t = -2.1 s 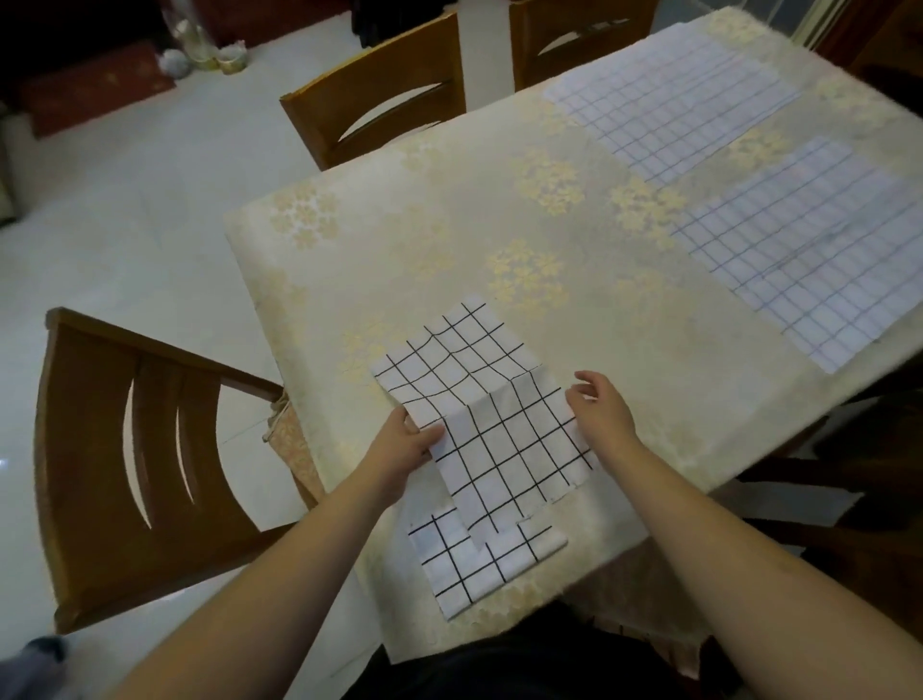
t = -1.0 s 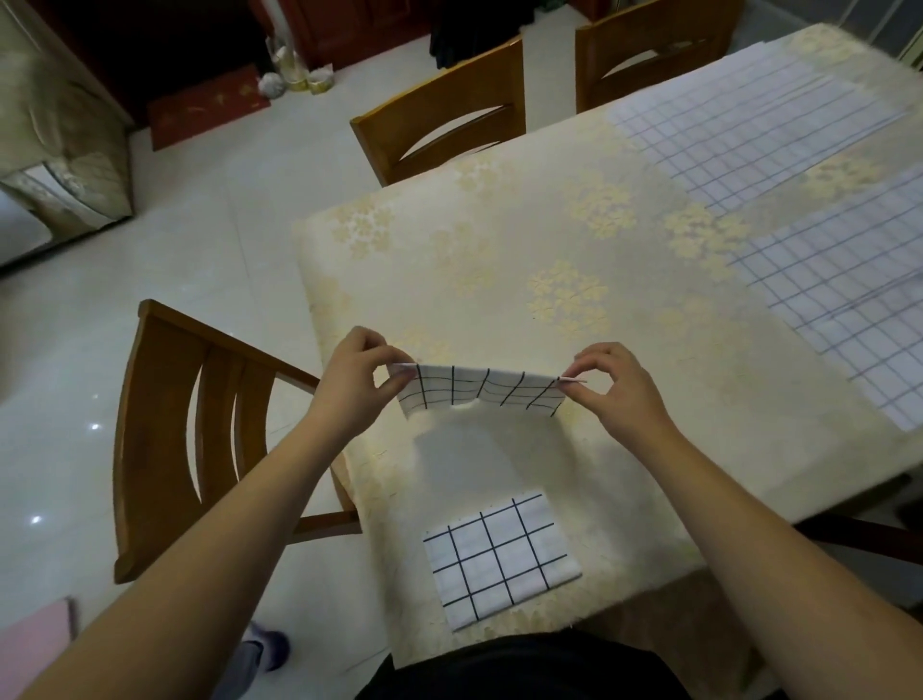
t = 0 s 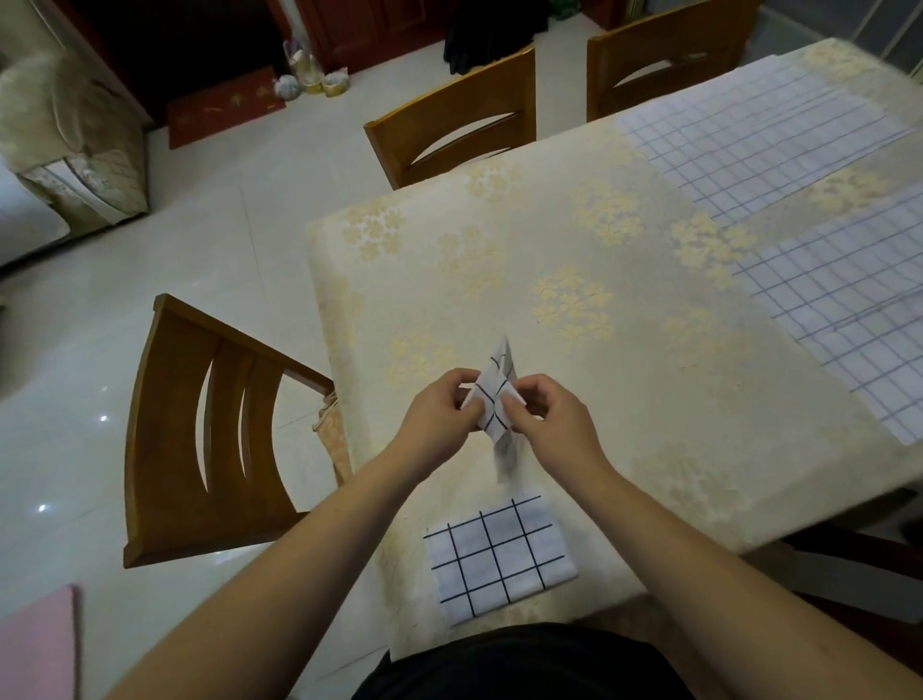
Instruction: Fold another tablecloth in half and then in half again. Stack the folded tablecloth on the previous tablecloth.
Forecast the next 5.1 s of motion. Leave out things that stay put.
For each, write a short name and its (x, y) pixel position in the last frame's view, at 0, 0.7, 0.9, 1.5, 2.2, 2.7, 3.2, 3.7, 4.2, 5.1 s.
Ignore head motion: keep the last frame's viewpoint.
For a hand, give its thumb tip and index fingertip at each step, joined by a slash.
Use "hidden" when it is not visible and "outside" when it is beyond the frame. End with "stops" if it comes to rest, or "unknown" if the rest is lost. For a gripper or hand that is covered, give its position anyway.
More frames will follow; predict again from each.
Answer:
white black-grid tablecloth: (498, 397) (495, 414) (517, 417) (493, 540) (496, 557) stops
left hand: (478, 395)/(487, 380) (482, 402)/(483, 403) (466, 409)/(474, 409) (441, 555)/(435, 566) (446, 570)/(428, 569) (478, 593)/(465, 532) (471, 613)/(443, 534) (467, 599)/(444, 520) (240, 644)/(224, 586) outside
right hand: (505, 394)/(506, 395) (538, 425)/(569, 390) (560, 431)/(534, 424) (535, 524)/(542, 514) (548, 542)/(556, 513) (502, 556)/(508, 514) (519, 561)/(521, 505) (516, 537)/(514, 495) (297, 626)/(312, 561) outside/(3, 625)

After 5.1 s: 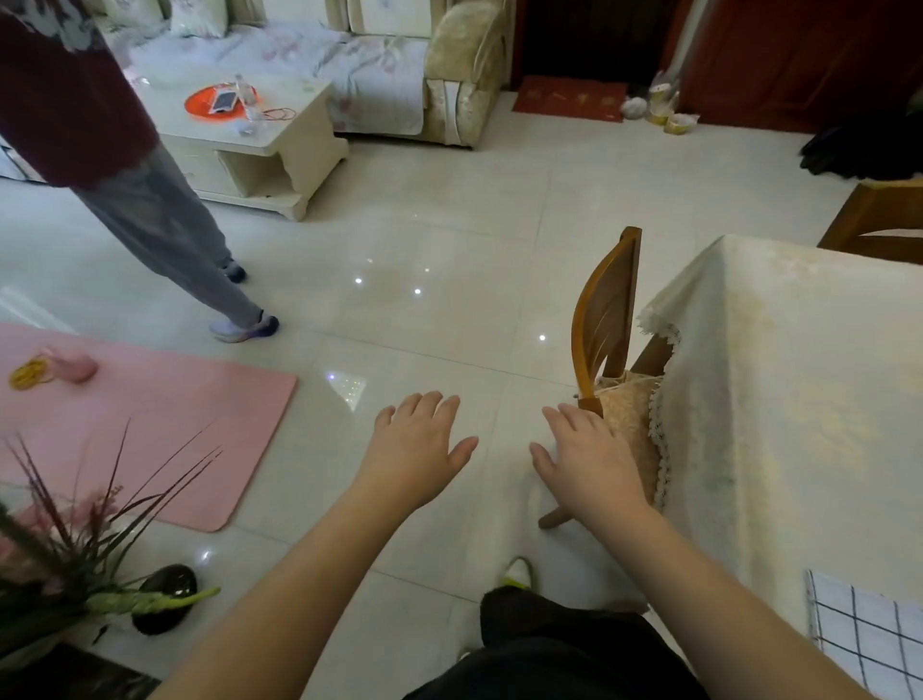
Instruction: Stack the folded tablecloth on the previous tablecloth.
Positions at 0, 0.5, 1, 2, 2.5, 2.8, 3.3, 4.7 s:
left hand: (471, 432)/(452, 389) (494, 314)/(480, 287) (458, 232)/(453, 215) (571, 117)/(580, 111) (622, 85)/(636, 79) (651, 68)/(666, 61) (762, 78)/(764, 90) outside
right hand: (532, 436)/(545, 401) (523, 318)/(536, 295) (487, 242)/(501, 224) (598, 129)/(610, 145) (641, 96)/(658, 101) (665, 81)/(686, 81) (777, 91)/(806, 93) outside

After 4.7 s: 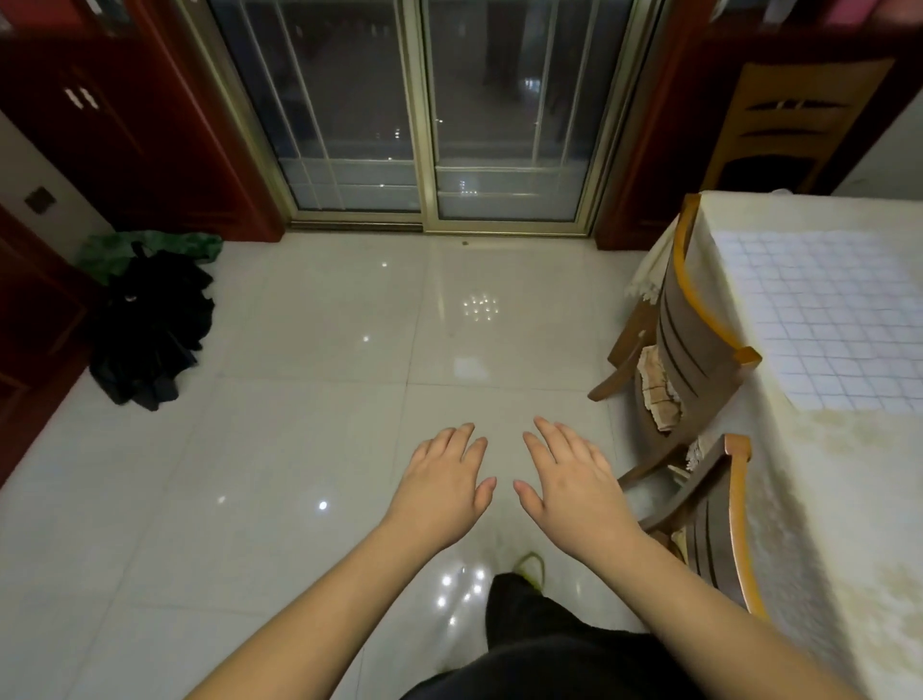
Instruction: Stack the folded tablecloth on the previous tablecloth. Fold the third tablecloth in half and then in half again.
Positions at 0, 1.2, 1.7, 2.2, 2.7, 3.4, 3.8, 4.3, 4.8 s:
left hand: (494, 470)/(484, 426) (613, 235)/(621, 235) (734, 236)/(762, 225) (791, 245)/(819, 239) (791, 227)/(824, 225) (769, 196)/(795, 203) (778, 206)/(792, 218) (796, 227)/(824, 242) (802, 223)/(813, 239)
right hand: (516, 482)/(529, 435) (646, 260)/(670, 244) (749, 269)/(784, 264) (784, 289)/(821, 287) (775, 263)/(807, 269) (757, 204)/(776, 221) (764, 211)/(777, 232) (756, 219)/(774, 237) (718, 227)/(729, 235)

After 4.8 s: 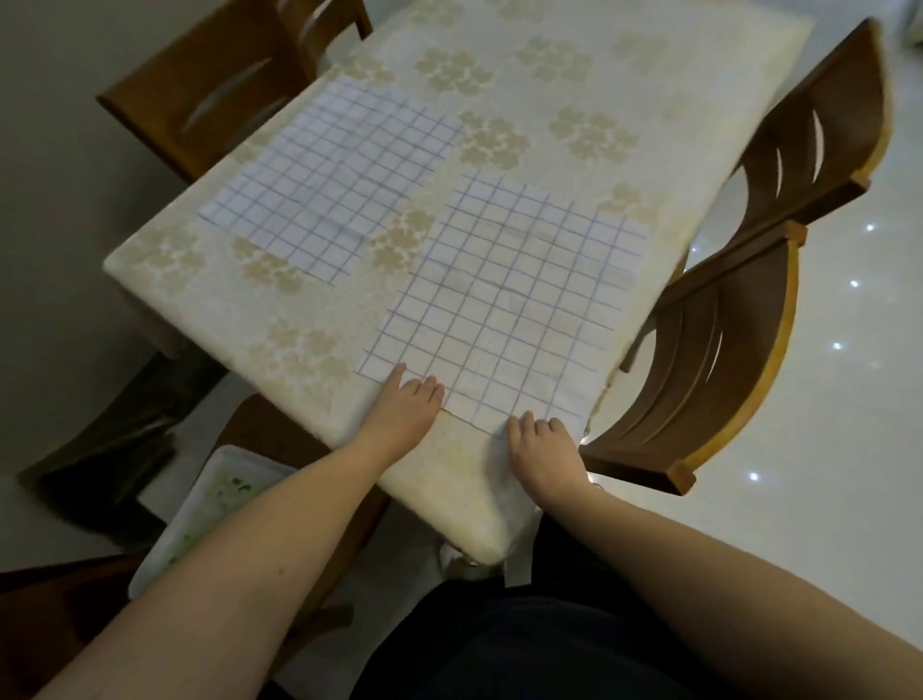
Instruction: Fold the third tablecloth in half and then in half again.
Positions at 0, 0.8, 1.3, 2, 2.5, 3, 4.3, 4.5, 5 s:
white black-grid tablecloth: (505, 300) (494, 322) (496, 331) (515, 337) (506, 338) (502, 323) (505, 323) (500, 324) (489, 334)
left hand: (418, 407)/(441, 374) (402, 380)/(397, 382) (410, 295)/(402, 294) (486, 226)/(484, 203) (445, 306)/(432, 286) (383, 309)/(376, 313) (380, 324)/(375, 318) (379, 322)/(372, 317) (453, 349)/(453, 359)
right hand: (541, 468)/(538, 444) (550, 469)/(554, 472) (572, 374)/(581, 377) (615, 281)/(614, 287) (617, 287)/(623, 271) (510, 369)/(524, 333) (456, 380)/(480, 351) (486, 353)/(507, 330) (548, 281)/(542, 267)

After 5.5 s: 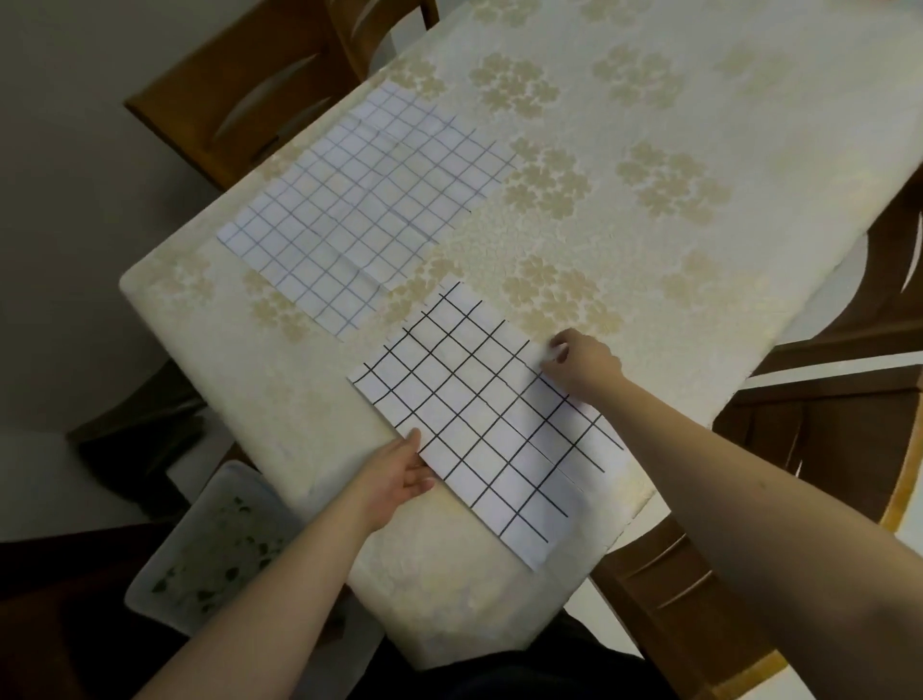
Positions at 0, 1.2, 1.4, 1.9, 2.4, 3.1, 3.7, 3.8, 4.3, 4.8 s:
white black-grid tablecloth: (487, 416) (462, 434) (448, 428) (432, 458) (421, 437) (443, 492) (442, 483) stops
left hand: (425, 435)/(433, 442) (411, 456)/(411, 437) (391, 437)/(366, 404) (326, 409)/(333, 387) (337, 405)/(350, 395) (372, 391)/(383, 403) (376, 465)/(373, 462) (374, 471)/(373, 465) (370, 471)/(373, 461) (375, 481)/(378, 472)
right hand: (541, 362)/(551, 345) (505, 404)/(515, 378) (499, 402)/(515, 384) (519, 403)/(510, 373) (526, 430)/(527, 417) (536, 446)/(541, 445) (448, 449)/(459, 428) (447, 436)/(451, 424) (526, 447)/(524, 432) (548, 449)/(513, 446)

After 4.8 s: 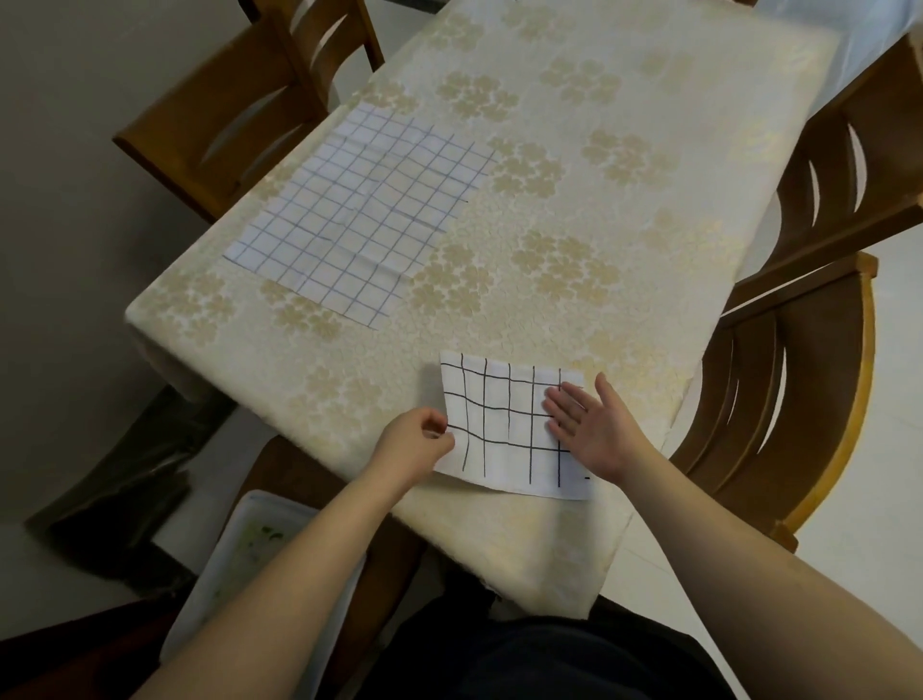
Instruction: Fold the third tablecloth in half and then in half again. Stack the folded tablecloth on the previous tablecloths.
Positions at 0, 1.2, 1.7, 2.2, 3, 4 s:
white black-grid tablecloth: (512, 427) (498, 433) (511, 417) (527, 432) (537, 448) (592, 637)
left hand: (450, 433)/(450, 426) (458, 467)/(455, 463) (446, 435)/(444, 419) (457, 437)/(465, 416) (467, 414)/(478, 418) (494, 676)/(482, 626)
right hand: (594, 376)/(557, 388) (501, 380)/(500, 362) (542, 381)/(556, 378) (553, 380)/(546, 365) (588, 409)/(602, 418) (666, 579)/(648, 560)

